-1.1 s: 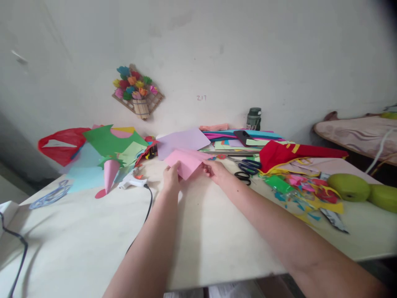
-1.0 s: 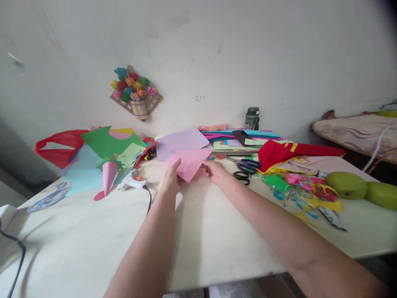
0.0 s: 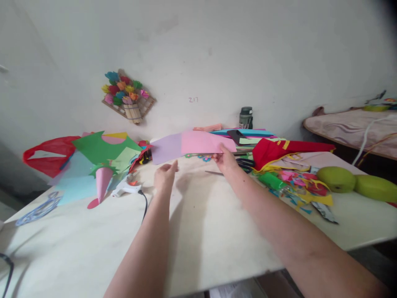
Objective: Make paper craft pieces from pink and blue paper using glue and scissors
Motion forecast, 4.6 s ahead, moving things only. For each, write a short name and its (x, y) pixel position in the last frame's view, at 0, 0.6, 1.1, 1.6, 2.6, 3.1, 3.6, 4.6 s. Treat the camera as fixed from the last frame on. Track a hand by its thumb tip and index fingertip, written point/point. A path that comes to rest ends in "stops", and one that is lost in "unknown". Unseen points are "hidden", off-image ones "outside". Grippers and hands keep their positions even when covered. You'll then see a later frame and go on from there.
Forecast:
pink paper sheet: (205, 142) (178, 159) (180, 155) (180, 155) (181, 161) (184, 156) (187, 155) (191, 151)
left hand: (179, 163)/(177, 169) (181, 162)/(184, 166) (184, 162)/(185, 166) (182, 162)/(181, 169) (156, 163)/(159, 164) (161, 163)/(160, 167) (170, 161)/(166, 168) (173, 162)/(175, 166)
right hand: (220, 142)/(218, 147) (200, 157)/(200, 160) (193, 164)/(194, 168) (191, 168)/(191, 169) (193, 171)/(194, 172) (197, 168)/(198, 168) (199, 166)/(202, 167) (205, 163)/(207, 164)

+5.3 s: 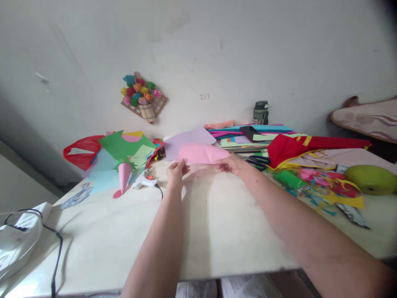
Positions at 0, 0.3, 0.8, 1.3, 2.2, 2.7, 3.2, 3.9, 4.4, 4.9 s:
pink paper sheet: (202, 154) (201, 154) (202, 154) (202, 154) (191, 151) (191, 153) (196, 153) (197, 152) (192, 149) (187, 150)
left hand: (185, 158)/(184, 164) (187, 159)/(186, 164) (185, 159)/(184, 165) (185, 159)/(183, 164) (194, 159)/(194, 164) (182, 158)/(181, 162) (180, 158)/(179, 164) (179, 157)/(179, 165) (195, 159)/(197, 164) (192, 158)/(191, 162)
right hand: (214, 162)/(216, 163) (215, 162)/(217, 163) (215, 162)/(217, 162) (215, 162)/(216, 162) (201, 164)/(203, 166) (203, 165)/(205, 167) (210, 165)/(212, 166) (211, 163)/(214, 165) (203, 162)/(204, 165) (201, 165)/(203, 169)

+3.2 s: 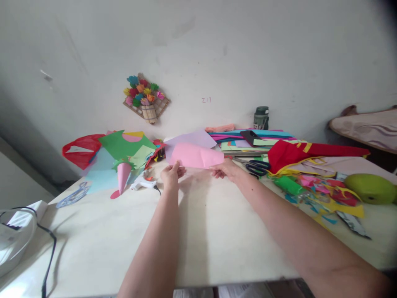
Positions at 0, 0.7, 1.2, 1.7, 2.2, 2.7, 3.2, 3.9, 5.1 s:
pink paper sheet: (196, 156) (197, 155) (193, 152) (188, 152) (176, 154) (169, 149) (168, 147) (177, 153) (181, 159)
black-handled scissors: hidden hidden hidden hidden hidden (216, 171) (212, 211) (212, 211) (218, 210)
left hand: (180, 160)/(179, 166) (179, 159)/(179, 167) (196, 161)/(197, 166) (192, 161)/(192, 165) (179, 158)/(178, 160) (170, 151)/(169, 154) (168, 148)/(167, 151) (178, 156)/(178, 157) (180, 163)/(179, 161)
right hand: (210, 168)/(212, 170) (211, 167)/(214, 169) (203, 165)/(204, 168) (201, 168)/(203, 172) (217, 166)/(219, 167) (223, 177)/(219, 174) (181, 197)/(176, 189) (207, 184)/(214, 185) (211, 198)/(212, 196)

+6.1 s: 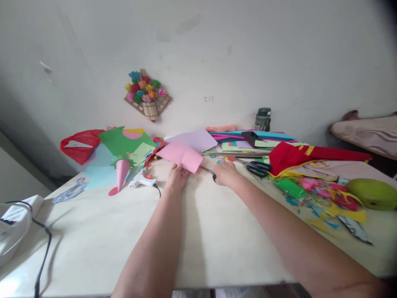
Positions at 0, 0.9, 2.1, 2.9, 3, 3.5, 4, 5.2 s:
black-handled scissors: (213, 174) (221, 172) (210, 175) (210, 174) (210, 174) (211, 175) (211, 175) (214, 174)
right hand: (217, 179)/(215, 174) (218, 175)/(223, 177) (207, 177)/(211, 181) (207, 177)/(213, 182) (207, 177)/(213, 181) (208, 178)/(215, 182) (208, 178)/(214, 183) (214, 179)/(212, 180)

